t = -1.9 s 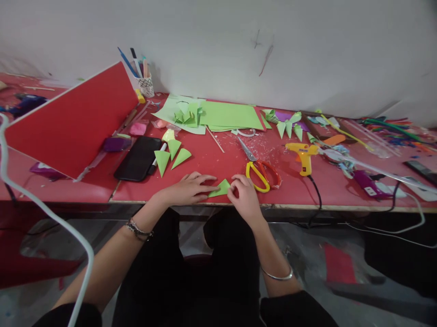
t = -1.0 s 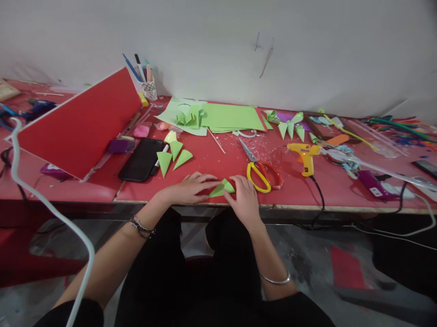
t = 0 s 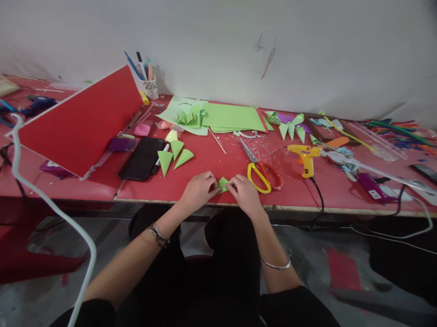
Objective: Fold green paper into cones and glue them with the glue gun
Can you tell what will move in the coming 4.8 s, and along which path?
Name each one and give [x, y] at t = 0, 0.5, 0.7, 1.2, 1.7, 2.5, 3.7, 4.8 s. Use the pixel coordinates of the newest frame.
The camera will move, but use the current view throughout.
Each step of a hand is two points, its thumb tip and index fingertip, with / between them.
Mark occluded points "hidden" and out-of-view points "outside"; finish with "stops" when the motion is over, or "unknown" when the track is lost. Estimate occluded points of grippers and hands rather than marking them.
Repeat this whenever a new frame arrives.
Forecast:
green paper cone: [223, 184] [221, 186] [221, 186] [220, 187] [221, 187] [218, 182] [205, 188] [202, 199]
left hand: [222, 189]/[215, 190] [215, 194]/[223, 184] [212, 195]/[223, 185] [210, 198]/[221, 184] [209, 197]/[223, 185] [211, 191]/[209, 182] [208, 192]/[208, 191] [208, 209]/[202, 204]
right hand: [226, 183]/[230, 189] [226, 183]/[231, 190] [226, 183]/[231, 190] [213, 195]/[221, 175] [232, 187]/[232, 174] [217, 187]/[221, 177] [207, 196]/[208, 204] [209, 204]/[215, 201]

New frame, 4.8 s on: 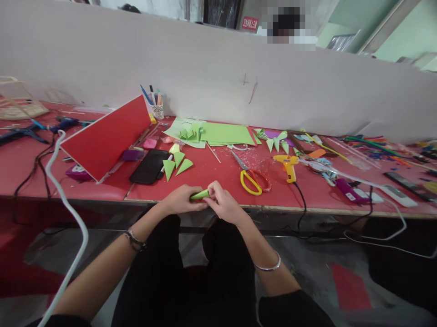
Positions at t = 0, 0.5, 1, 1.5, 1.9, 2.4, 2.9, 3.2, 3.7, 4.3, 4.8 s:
green paper cone: [200, 195] [207, 189] [208, 182] [207, 182] [208, 184] [213, 182] [216, 185] [214, 188] [211, 188] [206, 188] [210, 196]
left hand: [205, 204]/[200, 202] [199, 187]/[187, 204] [199, 183]/[191, 200] [205, 190]/[203, 201] [204, 192]/[199, 203] [203, 189]/[198, 200] [203, 192]/[201, 189] [202, 188]/[206, 186] [207, 200]/[210, 187] [206, 197]/[201, 203] [214, 210]/[205, 227]
right hand: [206, 199]/[211, 196] [206, 199]/[218, 191] [212, 194]/[218, 181] [212, 189]/[215, 175] [208, 191]/[210, 175] [211, 187]/[216, 171] [210, 189]/[213, 174] [213, 186]/[216, 183] [206, 191]/[208, 180] [204, 189]/[199, 183] [203, 211]/[196, 198]

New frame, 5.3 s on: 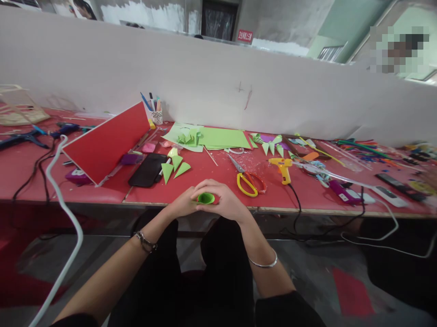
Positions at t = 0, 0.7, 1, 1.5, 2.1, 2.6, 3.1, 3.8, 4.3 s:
green paper cone: [206, 198] [207, 186] [215, 190] [215, 193] stops
left hand: [210, 204]/[209, 202] [206, 196]/[206, 191] [212, 194]/[219, 183] [210, 197]/[217, 188] [213, 196]/[213, 198] [214, 198]/[209, 200] [212, 198]/[207, 200] [207, 203]/[216, 194] [207, 189]/[210, 193]
right hand: [196, 209]/[191, 201] [212, 191]/[207, 190] [221, 194]/[217, 195] [222, 197]/[216, 197] [218, 197]/[215, 198] [216, 195]/[219, 197] [215, 192]/[220, 194] [224, 190]/[222, 188] [223, 189]/[221, 190]

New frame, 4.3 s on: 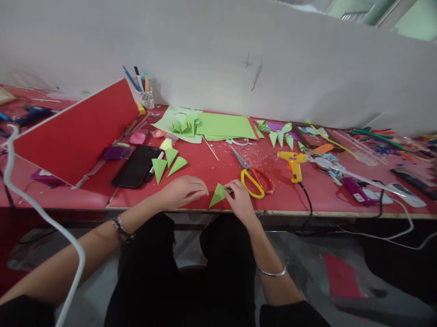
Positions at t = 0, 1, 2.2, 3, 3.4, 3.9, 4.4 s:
green paper cone: [218, 194] [209, 187] [214, 182] stops
yellow hot glue gun: [294, 162] [294, 162] hidden [243, 176] [242, 178] [241, 176] [241, 173]
left hand: [206, 194]/[209, 197] [203, 202]/[211, 194] [214, 204]/[217, 185] stops
right hand: [224, 189]/[221, 190] [222, 193]/[212, 192] unknown

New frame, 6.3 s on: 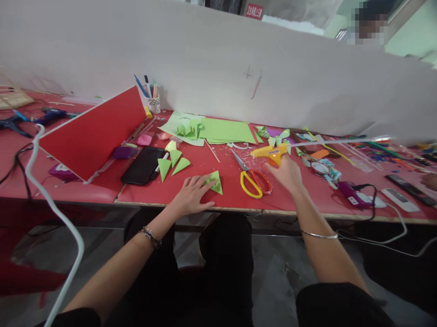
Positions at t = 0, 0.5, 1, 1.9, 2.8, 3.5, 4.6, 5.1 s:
green paper cone: [215, 182] [212, 186] [214, 186] [213, 187] [209, 190] stops
yellow hot glue gun: [273, 153] [295, 169] stops
left hand: [213, 202]/[216, 182] [209, 207]/[210, 194] [206, 194]/[208, 189] [206, 203]/[207, 194] stops
right hand: [267, 164]/[276, 159] [292, 177]/[296, 175] [290, 187]/[306, 181] [227, 181]/[222, 174] [220, 194]/[211, 183] [228, 187]/[218, 188] [237, 193]/[226, 195] [237, 192]/[237, 186]

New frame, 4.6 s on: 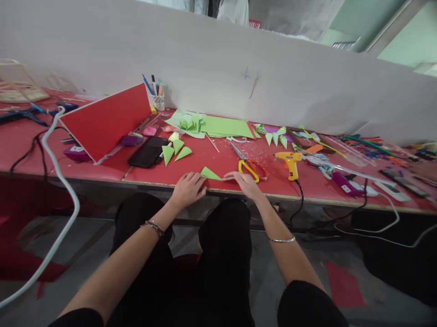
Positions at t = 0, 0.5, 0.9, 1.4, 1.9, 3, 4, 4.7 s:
green paper cone: [209, 174] [210, 173] [210, 173] [210, 173] [209, 166] [214, 142] [220, 135] [221, 135]
left hand: [205, 187]/[206, 180] [206, 187]/[206, 179] [205, 187]/[206, 180] [205, 187]/[207, 178] [200, 172]/[202, 168] [215, 139]/[215, 146] [218, 145]/[215, 153] [219, 147]/[216, 154]
right hand: [234, 173]/[224, 177] [234, 175]/[234, 170] [232, 177]/[232, 174] [231, 170]/[232, 168] [211, 165]/[208, 159] [218, 137]/[218, 146] [222, 134]/[224, 144] [224, 133]/[226, 143]

